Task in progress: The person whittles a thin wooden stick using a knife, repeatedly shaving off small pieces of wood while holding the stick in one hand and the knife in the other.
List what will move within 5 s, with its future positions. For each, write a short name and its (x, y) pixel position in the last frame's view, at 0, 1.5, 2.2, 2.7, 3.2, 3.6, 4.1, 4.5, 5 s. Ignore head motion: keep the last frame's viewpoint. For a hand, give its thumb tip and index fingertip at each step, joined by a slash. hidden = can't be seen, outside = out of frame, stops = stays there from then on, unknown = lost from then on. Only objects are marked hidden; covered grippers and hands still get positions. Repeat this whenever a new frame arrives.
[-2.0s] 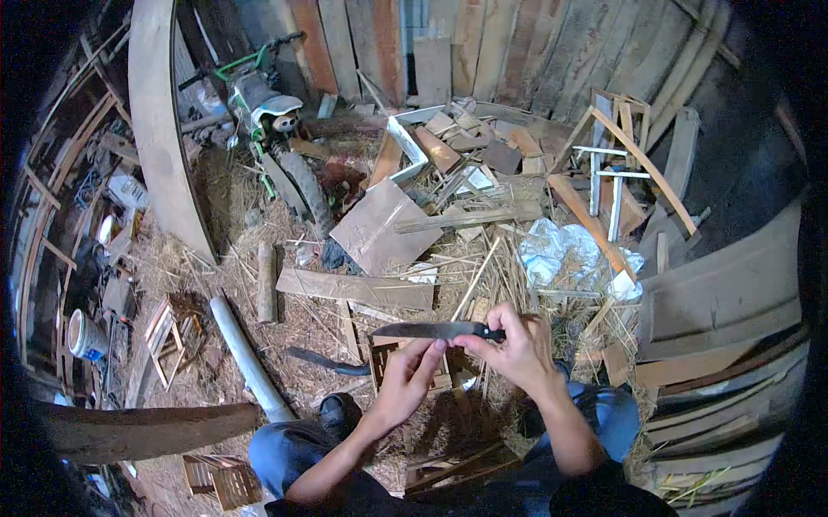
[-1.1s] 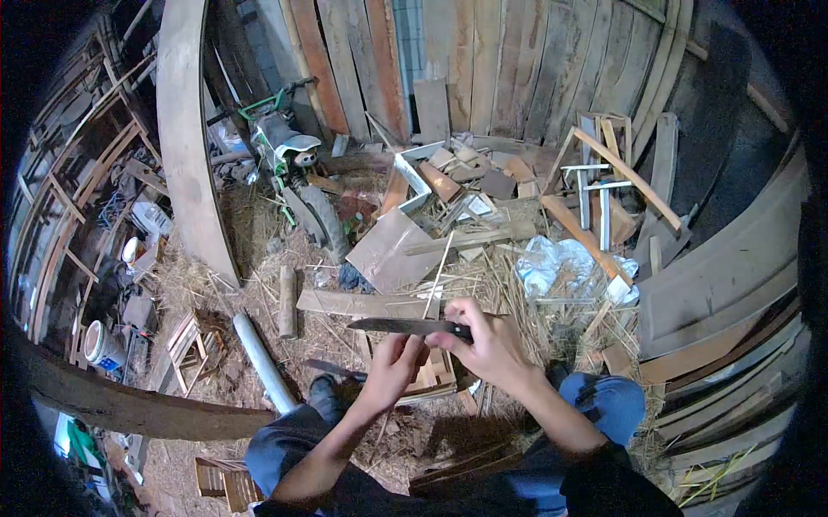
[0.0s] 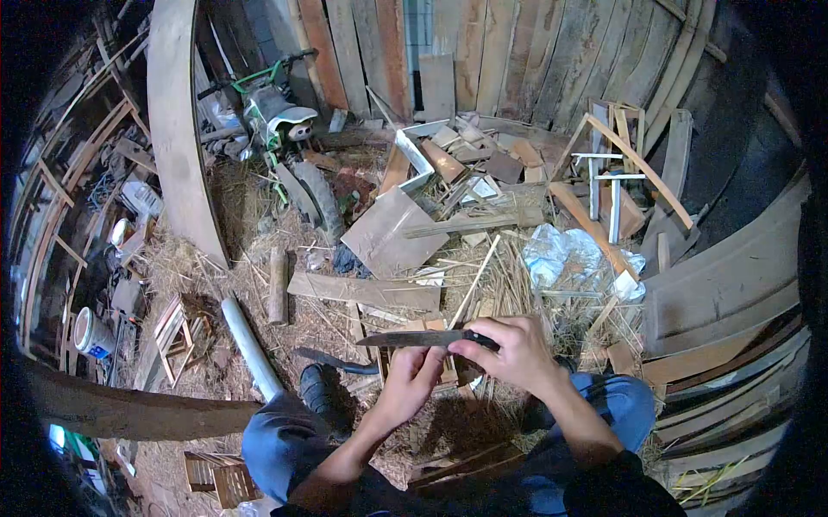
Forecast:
black-handled knife: (430, 339) (414, 350) (408, 355) (507, 277) (399, 358) (416, 330) (479, 303) (393, 366) (401, 374)
thin wooden stick: (453, 323) (427, 331) (432, 333) (366, 338) (423, 339) (424, 349) (361, 348) (417, 345) (424, 349)
left hand: (441, 343)/(446, 357) (418, 357)/(423, 369) (418, 357)/(425, 378) (357, 356)/(370, 369) (411, 362)/(420, 381) (412, 370)/(416, 385) (355, 364)/(370, 377) (407, 368)/(411, 385) (409, 378)/(413, 388)
right hand: (456, 349)/(470, 333) (442, 357)/(462, 337) (432, 365)/(449, 346) (523, 289)/(527, 288) (428, 370)/(447, 349) (451, 341)/(462, 323) (504, 316)/(517, 307) (425, 375)/(444, 356) (432, 383)/(445, 356)

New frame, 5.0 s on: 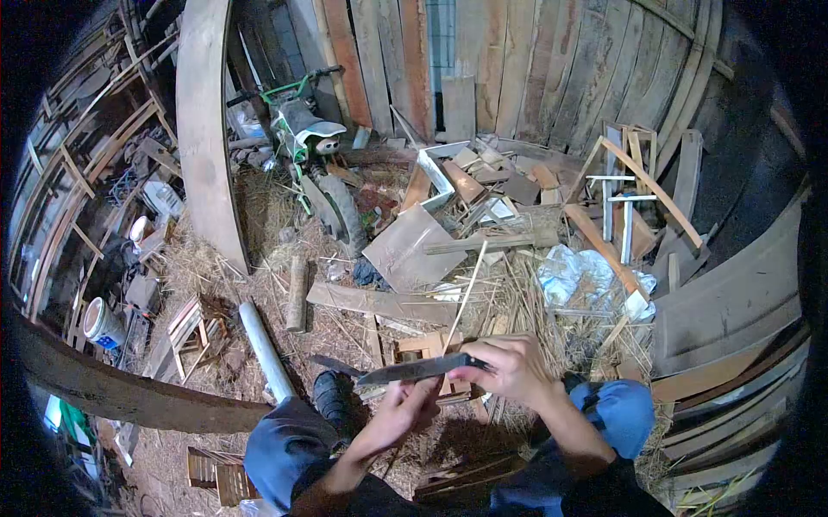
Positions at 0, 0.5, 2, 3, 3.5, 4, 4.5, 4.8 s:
black-handled knife: (424, 368) (449, 351) (432, 370) (436, 349) (453, 348) (418, 362) (428, 371) (434, 367)
thin wooden stick: (446, 348) (433, 347) (422, 351) (432, 363) (407, 363) (447, 344) (456, 357) (458, 351)
left hand: (431, 374)/(434, 384) (424, 364)/(425, 383) (413, 360)/(423, 362) (427, 375)/(432, 385) (405, 365)/(417, 371) (439, 368)/(446, 382) (445, 381)/(452, 386) (448, 377)/(453, 392)
right hand: (453, 377)/(466, 353) (476, 358)/(489, 339) (464, 377)/(481, 355) (462, 358)/(475, 338) (480, 354)/(493, 339) (448, 368)/(460, 347) (455, 381)/(466, 359) (462, 374)/(474, 353)

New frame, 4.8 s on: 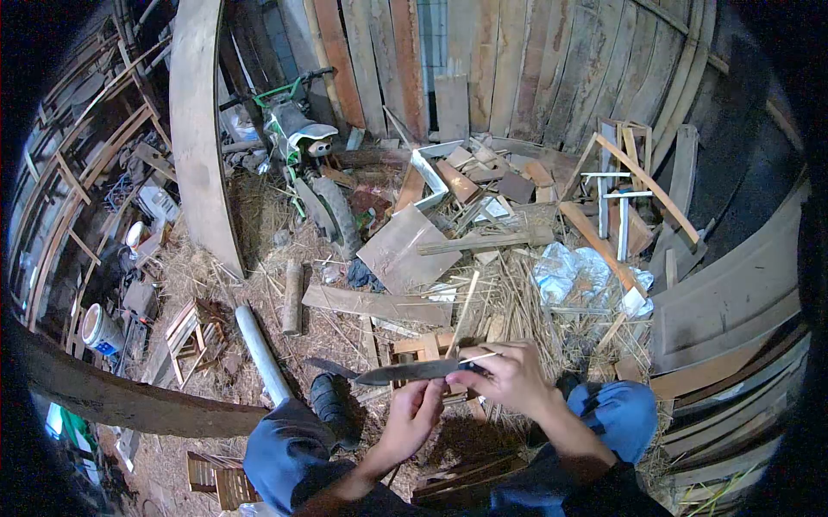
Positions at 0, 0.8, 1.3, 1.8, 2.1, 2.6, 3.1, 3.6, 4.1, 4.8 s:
black-handled knife: (424, 370) (421, 360) (407, 365) (501, 292) (409, 370) (463, 326) (408, 368) (400, 373) (409, 367) (402, 363)
thin wooden stick: (449, 353) (422, 348) (422, 351) (364, 350) (414, 351) (402, 357) (408, 353) (429, 354) (430, 349) (409, 349)
left hand: (439, 379)/(445, 394) (414, 359)/(423, 373) (410, 372)/(419, 386) (361, 361)/(376, 374) (409, 368)/(413, 358) (400, 367)/(409, 375) (403, 371)/(411, 381) (420, 379)/(424, 393) (421, 376)/(428, 382) (401, 364)/(410, 380)
right hand: (453, 376)/(465, 354) (450, 368)/(466, 349) (435, 373)/(451, 352) (518, 307)/(529, 298) (441, 375)/(457, 358) (472, 333)/(485, 324) (439, 375)/(457, 356) (430, 382)/(444, 358) (436, 371)/(453, 349) (432, 373)/(447, 352)

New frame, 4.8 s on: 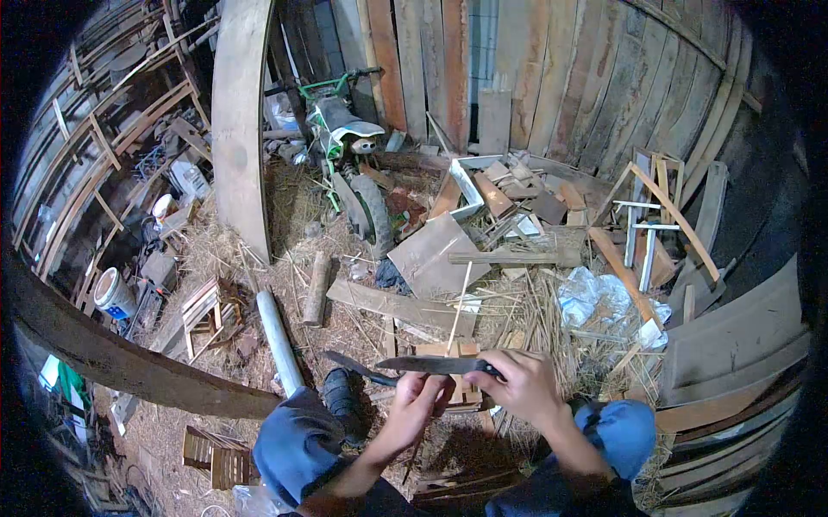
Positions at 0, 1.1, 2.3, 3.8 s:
black-handled knife: (440, 364) (495, 337) (554, 288) (546, 296)
thin wooden stick: (448, 352) (405, 352) (411, 364) (409, 364)
left hand: (438, 365)/(444, 381) (401, 355)/(406, 371) (407, 373)/(418, 381) (408, 370)/(421, 379)
right hand: (468, 376)/(484, 358) (511, 348)/(523, 341) (545, 323)/(551, 319) (550, 317)/(562, 316)

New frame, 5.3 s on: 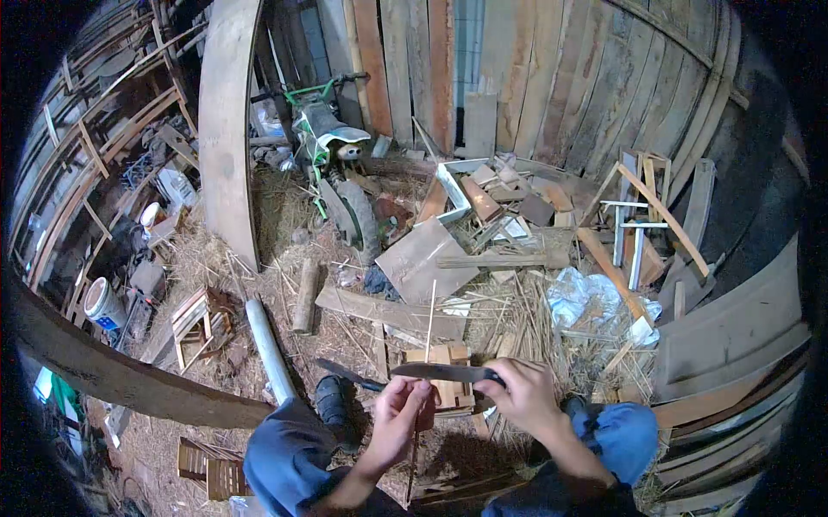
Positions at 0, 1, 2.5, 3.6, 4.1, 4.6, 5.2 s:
black-handled knife: (450, 372) (453, 367) (469, 366) (534, 300) (422, 393) (460, 366) (422, 398)
thin wooden stick: (426, 361) (404, 365) (410, 372) (424, 395) (436, 378) (430, 384) (443, 382)
left hand: (423, 377)/(432, 380) (402, 375)/(410, 368) (408, 378)/(412, 357) (416, 405)/(427, 385) (427, 392)/(433, 370) (425, 403)/(433, 390) (434, 403)/(436, 381)
right hand: (474, 384)/(489, 370) (476, 374)/(489, 360) (492, 370)/(510, 358) (545, 319)/(555, 318) (445, 400)/(465, 381) (474, 373)/(489, 360) (446, 404)/(465, 385)

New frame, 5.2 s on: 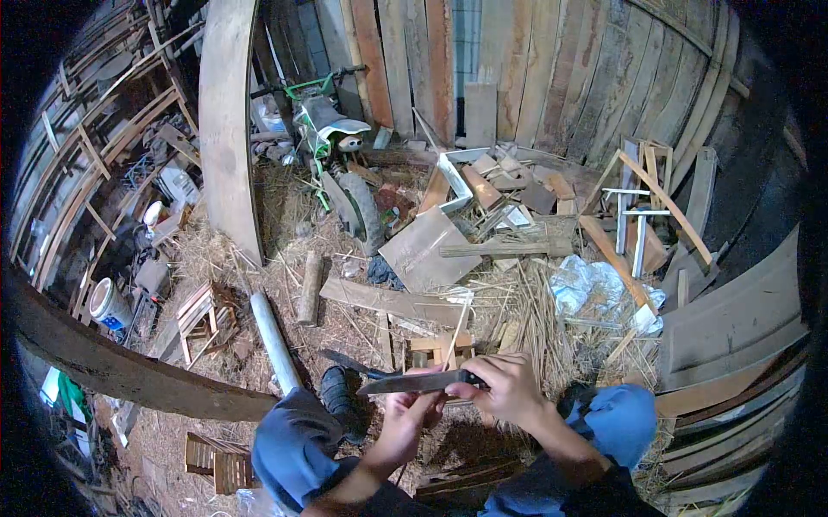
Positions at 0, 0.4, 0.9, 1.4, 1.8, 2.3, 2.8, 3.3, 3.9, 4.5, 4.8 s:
black-handled knife: (424, 381) (432, 383) (555, 296) (441, 351) (439, 325) (433, 344) (503, 318) (453, 336) (483, 350) (468, 317) (540, 284)
thin wooden stick: (445, 366) (455, 362) (399, 374) (429, 326) (462, 313) (449, 331) (427, 345) (467, 331) (420, 359) (452, 354) (420, 358)
left hand: (436, 387)/(438, 365) (445, 387)/(449, 370) (395, 379)/(402, 374) (427, 322)/(432, 311) (457, 329)/(460, 311) (437, 357)/(445, 363) (423, 347)/(429, 338) (452, 360)/(457, 338) (415, 364)/(423, 345) (448, 358)/(456, 351) (420, 360)/(429, 350)
right hand: (448, 387)/(467, 368) (456, 387)/(481, 367) (557, 308)/(568, 308) (468, 362)/(491, 340) (472, 337)/(486, 316) (460, 352)/(478, 333) (524, 323)/(537, 319) (477, 345)/(498, 330) (507, 357)/(523, 345) (490, 331)/(510, 320) (556, 301)/(569, 301)

